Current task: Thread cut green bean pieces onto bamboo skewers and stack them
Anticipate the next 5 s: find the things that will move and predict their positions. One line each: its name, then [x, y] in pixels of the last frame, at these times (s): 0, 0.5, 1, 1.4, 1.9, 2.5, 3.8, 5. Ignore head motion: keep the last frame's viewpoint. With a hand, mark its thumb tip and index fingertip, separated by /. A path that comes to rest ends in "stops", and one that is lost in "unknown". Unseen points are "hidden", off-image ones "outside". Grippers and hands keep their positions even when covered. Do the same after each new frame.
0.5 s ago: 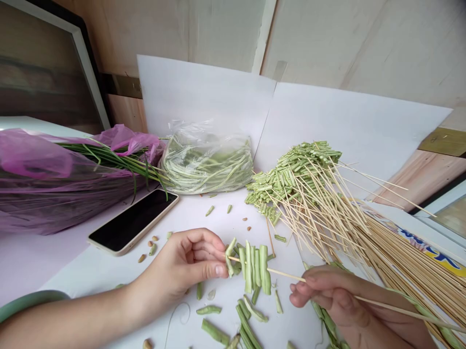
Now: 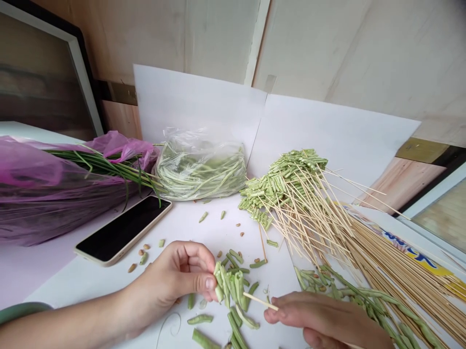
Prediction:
bamboo skewer with bean pieces: [244, 294] [240, 257] [229, 236] [226, 240] [232, 246] [311, 178] hidden hidden
bunch of green bean skewers: hidden hidden hidden hidden hidden hidden [363, 156] [271, 149]
left hand: [223, 280]/[216, 274] [213, 241]/[212, 248] [205, 225]/[200, 226] [208, 224]/[202, 215] [204, 217]/[201, 213] [194, 215]/[197, 216] [268, 254]/[261, 241] [288, 144]/[288, 159]

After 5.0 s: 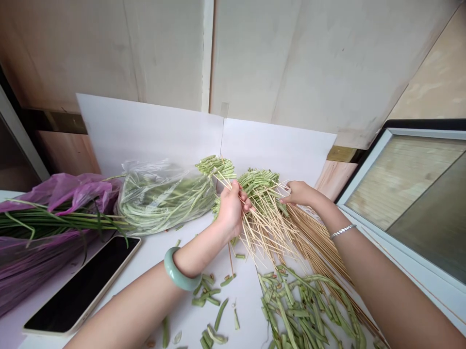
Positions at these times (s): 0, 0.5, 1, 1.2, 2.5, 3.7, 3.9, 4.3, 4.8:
bunch of green bean skewers: [226, 181] [223, 173] [225, 178] [222, 176] [193, 164] [189, 166] stops
small bunch of green bean skewers: hidden [279, 181] [298, 162] [279, 173] [265, 195] [254, 214] [253, 216] [252, 217] [265, 196]
left hand: [238, 176]/[240, 189] [235, 171]/[239, 176] [236, 178]/[239, 181] [234, 174]/[235, 177] [204, 160]/[202, 165] [202, 160]/[200, 165] stops
right hand: [280, 195]/[282, 194] [283, 192]/[287, 195] [295, 179]/[296, 186] [283, 187]/[288, 196] [284, 204]/[291, 214] [276, 226]/[274, 224] [270, 225]/[270, 224] [265, 228]/[268, 228] [277, 210]/[281, 219]

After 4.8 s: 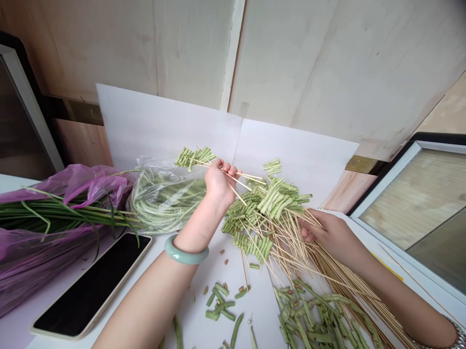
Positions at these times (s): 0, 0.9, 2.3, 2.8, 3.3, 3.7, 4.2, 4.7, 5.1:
bunch of green bean skewers: [208, 165] [256, 181] [263, 188] [257, 175] [261, 170] [259, 171] [263, 171] [275, 182] [288, 172]
small bunch of green bean skewers: [285, 205] [319, 183] [309, 189] [321, 185] [316, 185] [322, 178] [299, 187] [294, 189] [313, 175]
left hand: [222, 160]/[220, 167] [278, 175]/[266, 188] [278, 184]/[271, 185] [273, 173]/[265, 182] [275, 173]/[266, 182] [277, 177]/[268, 183] [278, 178]/[271, 190] [292, 193]/[278, 195] [307, 185]/[284, 185]
right hand: [299, 220]/[303, 230] [309, 207]/[302, 212] [301, 208]/[296, 211] [306, 202]/[304, 210] [302, 204]/[299, 209] [301, 197]/[298, 201] [280, 205]/[279, 216] [279, 205]/[282, 220] [288, 199]/[287, 213]

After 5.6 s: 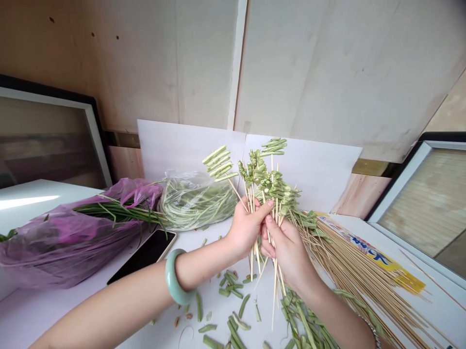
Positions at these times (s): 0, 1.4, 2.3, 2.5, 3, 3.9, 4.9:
bunch of green bean skewers: [258, 194] [228, 267] [222, 221] [227, 198] [236, 204] [232, 196] [230, 200]
left hand: [276, 201]/[258, 206] [240, 265]/[239, 272] [241, 236]/[231, 229] [244, 217]/[235, 208] [246, 226]/[240, 211] [240, 216]/[232, 203] [241, 226]/[231, 208]
right hand: [263, 213]/[267, 231] [237, 257]/[220, 267] [250, 223]/[242, 232] [259, 208]/[244, 208] [235, 217]/[258, 181] [227, 203]/[240, 172] [230, 205]/[237, 173]

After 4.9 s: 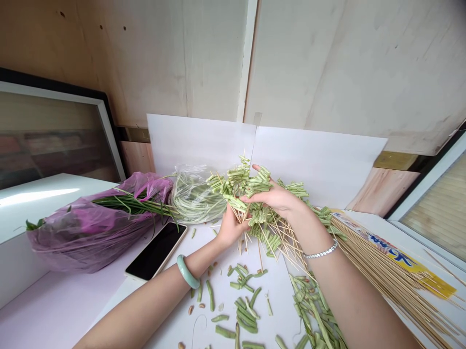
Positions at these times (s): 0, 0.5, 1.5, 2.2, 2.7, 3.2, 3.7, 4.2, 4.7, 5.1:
bunch of green bean skewers: [240, 195] [244, 200] [237, 189] [236, 193] [235, 197] [230, 192] [222, 187] [238, 195] [230, 188] [227, 185]
bamboo skewer with bean pieces: hidden hidden hidden hidden hidden hidden hidden hidden [300, 200] [312, 189]
left hand: [251, 221]/[241, 203] [256, 223]/[246, 204] [252, 204]/[245, 197] [253, 207]/[244, 212] [248, 213]/[241, 209] [242, 202]/[233, 201] [233, 182]/[228, 191] [258, 195]/[246, 214] [248, 189]/[236, 205] [243, 187]/[233, 201]
right hand: [242, 200]/[247, 166] [259, 211]/[256, 176] [244, 199]/[259, 180] [252, 186]/[263, 171] [245, 192]/[251, 175] [246, 206]/[256, 177] [307, 207]/[311, 207] [295, 214]/[300, 214] [299, 213]/[302, 218] [312, 201]/[313, 205]

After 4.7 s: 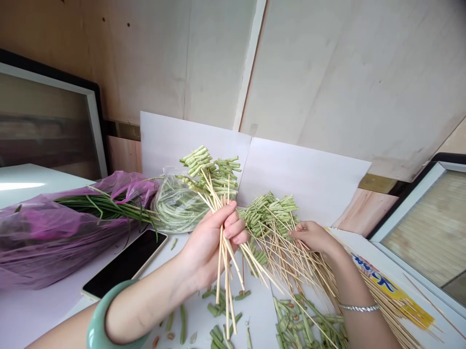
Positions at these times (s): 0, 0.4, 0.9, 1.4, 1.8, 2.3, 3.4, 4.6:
bunch of green bean skewers: [218, 199] [215, 196] [210, 192] [206, 191] [198, 183] [183, 175] [202, 190] [221, 199]
bamboo skewer with bean pieces: [290, 215] [302, 205] hidden hidden hidden hidden hidden hidden
bamboo skewer with bean pieces: hidden hidden hidden hidden [291, 205] [268, 207] [267, 195] [237, 193]
left hand: [237, 202]/[222, 219] [232, 199]/[220, 214] [227, 196]/[214, 211] [225, 194]/[212, 208] [218, 187]/[204, 202] [206, 178]/[190, 193] [222, 192]/[209, 201] [237, 210]/[236, 212]
right hand: [288, 230]/[291, 234] [302, 217]/[303, 222] [274, 235]/[279, 239] [272, 239]/[277, 240] [284, 219]/[291, 224] [258, 219]/[263, 218] [261, 196]/[263, 196] [227, 198]/[229, 208]

